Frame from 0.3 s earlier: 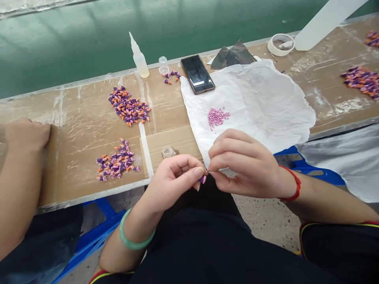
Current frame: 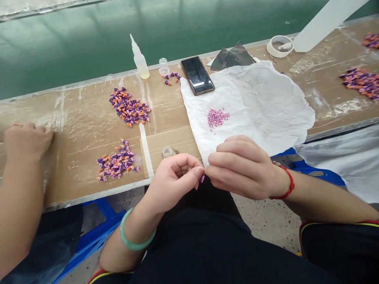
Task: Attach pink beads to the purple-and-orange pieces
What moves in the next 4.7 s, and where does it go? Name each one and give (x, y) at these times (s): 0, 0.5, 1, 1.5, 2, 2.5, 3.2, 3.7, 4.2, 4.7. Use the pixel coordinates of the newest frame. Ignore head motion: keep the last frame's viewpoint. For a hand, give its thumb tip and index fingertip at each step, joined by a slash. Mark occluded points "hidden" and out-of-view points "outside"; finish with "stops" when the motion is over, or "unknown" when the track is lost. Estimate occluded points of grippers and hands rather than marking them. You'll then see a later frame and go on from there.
purple-and-orange piece: (202, 178) (188, 178) (175, 178) (163, 184) (156, 181) (149, 174) (152, 180) (151, 178) (144, 177) hidden
small pink bead: (207, 172) (206, 172) (193, 163) (181, 166) (168, 168) (155, 170) hidden hidden hidden hidden
left hand: (212, 168)/(201, 178) (200, 171)/(205, 181) (175, 176)/(178, 178) (169, 186)/(165, 189) (161, 182)/(158, 183) (151, 178)/(149, 176) (155, 185)/(148, 183) (155, 184)/(149, 183) (144, 177)/(143, 176) (101, 145)/(101, 145)
right hand: (209, 172)/(210, 182) (209, 170)/(214, 179) (196, 160)/(202, 169) (169, 149)/(178, 153) (167, 150)/(174, 152) (155, 173)/(160, 176) (159, 178)/(167, 187) (158, 176)/(167, 186) (162, 171)/(165, 176) (186, 151)/(182, 157)

